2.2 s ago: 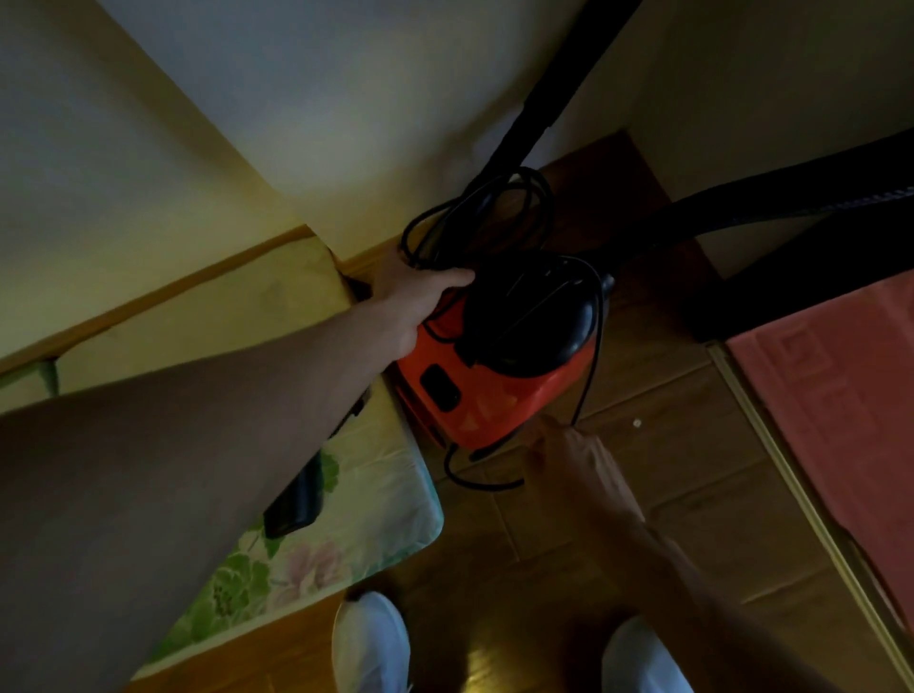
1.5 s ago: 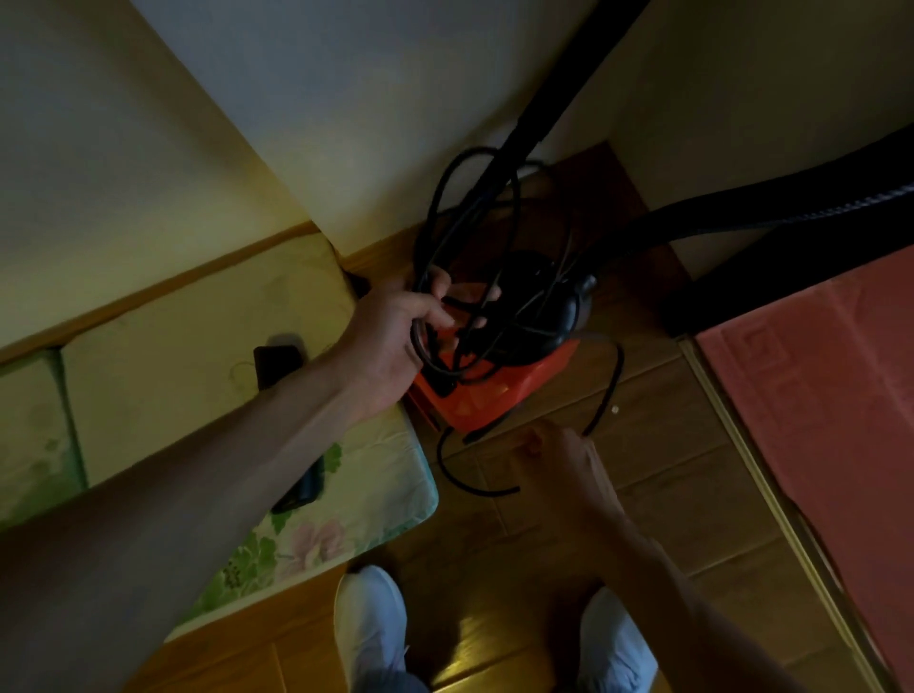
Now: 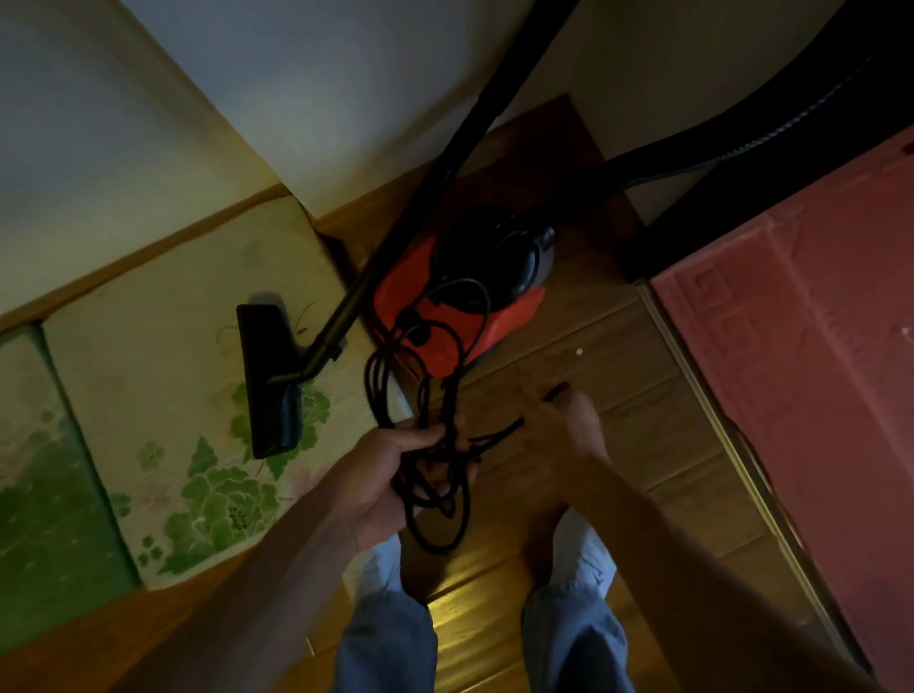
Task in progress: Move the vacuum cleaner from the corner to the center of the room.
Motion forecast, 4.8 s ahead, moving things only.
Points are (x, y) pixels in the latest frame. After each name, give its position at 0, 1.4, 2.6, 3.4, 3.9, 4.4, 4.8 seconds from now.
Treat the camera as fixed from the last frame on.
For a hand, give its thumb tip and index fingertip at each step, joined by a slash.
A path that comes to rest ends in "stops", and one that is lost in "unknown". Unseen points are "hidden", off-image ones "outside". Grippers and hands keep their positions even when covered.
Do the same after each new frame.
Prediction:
red and black vacuum cleaner: (464, 290) (464, 290) (488, 368) (478, 370) (471, 372) (480, 541) outside
black power cord with plug: (426, 436) (468, 389) (403, 372) (392, 385) (385, 394) (338, 453) (390, 597)
black vacuum hose with wand and floor nozzle: (457, 154) (457, 154) (457, 154) (451, 272) (443, 313) (585, 515) hidden
left hand: (453, 439)/(475, 427) (473, 343)/(476, 333) (466, 336)/(474, 350) unknown
right hand: (503, 380)/(511, 407) (494, 283)/(468, 213) (488, 331)/(505, 340) (458, 286)/(444, 263) (432, 339)/(452, 301) (538, 451)/(566, 408) outside

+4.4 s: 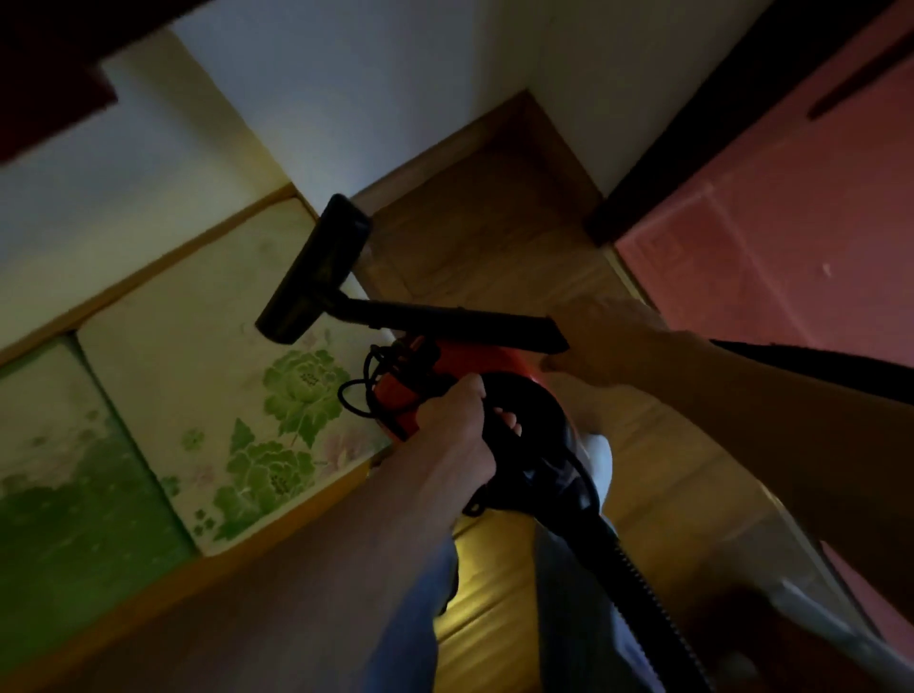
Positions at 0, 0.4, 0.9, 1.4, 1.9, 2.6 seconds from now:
red and black vacuum cleaner: (503, 421) (620, 543) hidden hidden hidden hidden
black power cord with plug: (388, 379) (458, 427) hidden hidden hidden hidden
black vacuum hose with wand and floor nozzle: (571, 339) outside hidden hidden hidden hidden
left hand: (495, 399)/(492, 399) (616, 491)/(597, 497) unknown
right hand: (536, 362)/(554, 332) (774, 503)/(787, 445) unknown

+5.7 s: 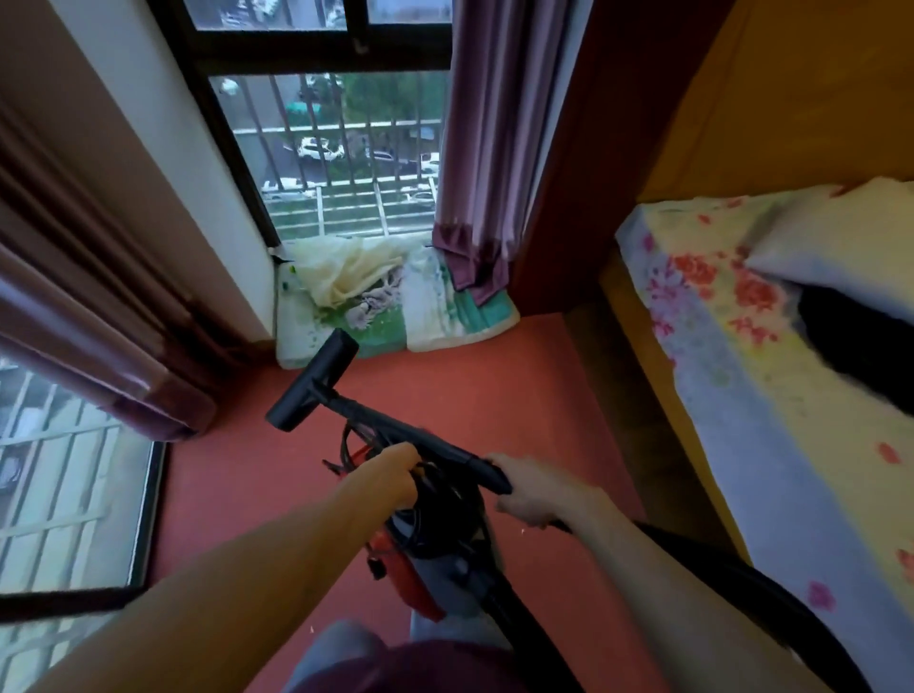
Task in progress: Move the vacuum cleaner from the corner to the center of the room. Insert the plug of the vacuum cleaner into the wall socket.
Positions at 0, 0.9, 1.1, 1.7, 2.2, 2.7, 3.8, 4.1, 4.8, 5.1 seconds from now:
red and black vacuum cleaner: hidden (446, 388) (446, 392) (436, 421) (430, 423) stops
black power cord with plug: hidden (444, 327) (450, 338) (438, 382) (432, 382) (427, 320) (410, 236) (464, 247) (472, 224) (496, 265)
black vacuum hose with wand and floor nozzle: (507, 481) (492, 432) (472, 447) (443, 498) (438, 506) (451, 493) stops
right hand: (502, 496)/(484, 469) (480, 377)/(484, 376) (463, 390)/(460, 393) (432, 450)/(432, 449) (420, 459)/(429, 460) (421, 414)/(415, 417) (427, 242)/(412, 256) (475, 261)/(470, 270) (512, 276)/(508, 274) (506, 221)/(488, 249)

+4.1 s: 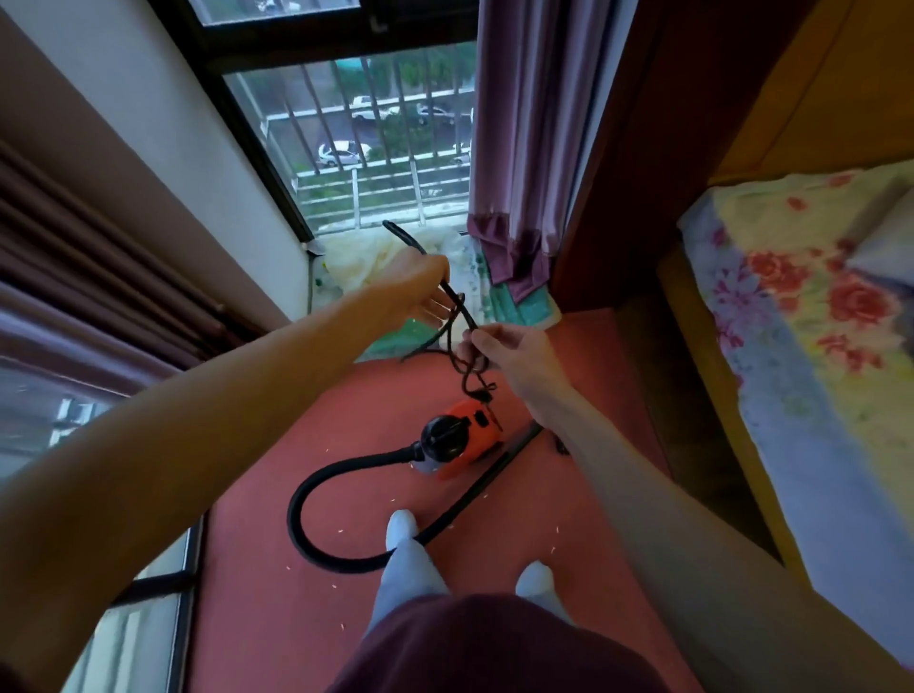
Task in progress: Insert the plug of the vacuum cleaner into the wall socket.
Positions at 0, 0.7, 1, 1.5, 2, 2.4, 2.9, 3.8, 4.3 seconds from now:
black power cord with plug: (460, 317) (467, 294) (500, 336) (650, 286) (699, 195) (649, 212) (703, 197) (827, 176) (797, 128)
left hand: (441, 280)/(449, 288) (432, 222)/(442, 229) (497, 265)/(504, 252) (609, 247)/(638, 235) (684, 176)/(699, 164) (636, 199)/(644, 188) (701, 186)/(699, 209) (814, 160)/(844, 187) (787, 129)/(807, 131)
right hand: (472, 336)/(466, 348) (525, 340)/(522, 332) (511, 286)/(488, 322) (679, 337)/(676, 343) (799, 229)/(784, 260) (770, 210)/(763, 205) (816, 180)/(815, 177) (830, 118)/(829, 108) (793, 79)/(790, 79)

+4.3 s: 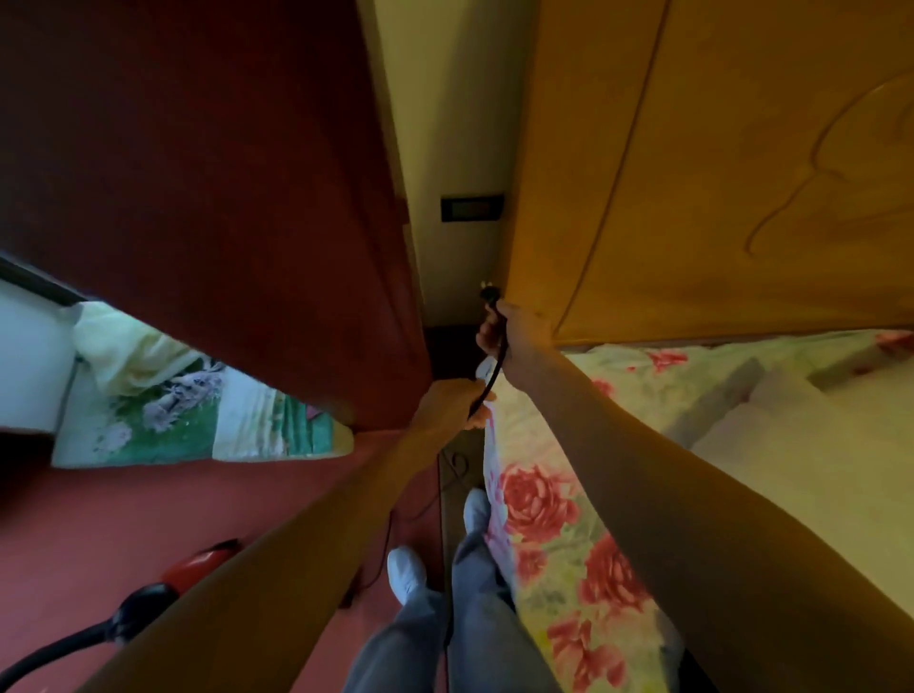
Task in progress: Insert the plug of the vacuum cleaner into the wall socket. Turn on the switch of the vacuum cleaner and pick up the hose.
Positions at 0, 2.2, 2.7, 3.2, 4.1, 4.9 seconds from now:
black power cord with plug: (483, 393) (465, 285) (466, 290) (467, 295) (391, 519) (391, 519)
left hand: (478, 385)/(492, 405) (463, 291)/(467, 289) unknown
right hand: (497, 305)/(484, 311) (465, 212)/(460, 225) unknown

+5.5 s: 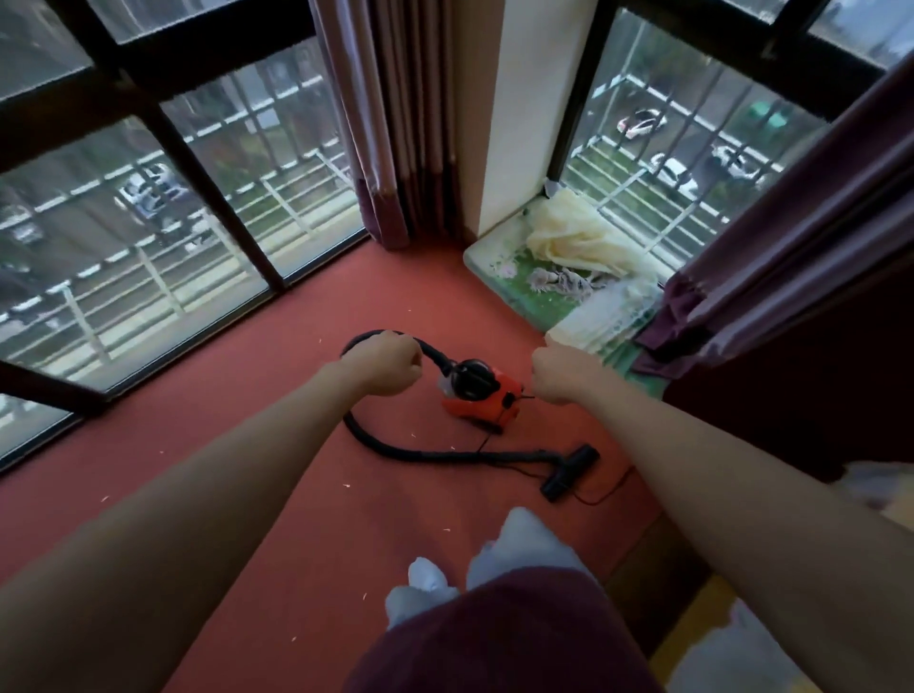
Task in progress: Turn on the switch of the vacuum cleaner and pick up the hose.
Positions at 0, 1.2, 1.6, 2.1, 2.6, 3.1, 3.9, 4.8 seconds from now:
black vacuum hose with wand and floor nozzle: (428, 457) (428, 457) (428, 457) (428, 457) (428, 457) (428, 457) (428, 457) (422, 486)
left hand: (411, 366)/(406, 379) (468, 371)/(474, 367) (492, 386)/(493, 375) (493, 386)/(489, 380) (481, 385)/(490, 372) (437, 411)/(433, 414) (388, 430)/(389, 431) (401, 475)/(399, 470)
right hand: (543, 379)/(551, 387) (485, 393)/(485, 396) (493, 400)/(506, 395) (490, 394)/(510, 393) (502, 403)/(503, 400) (463, 428)/(461, 437) (417, 453)/(416, 457) (428, 460)/(428, 466)

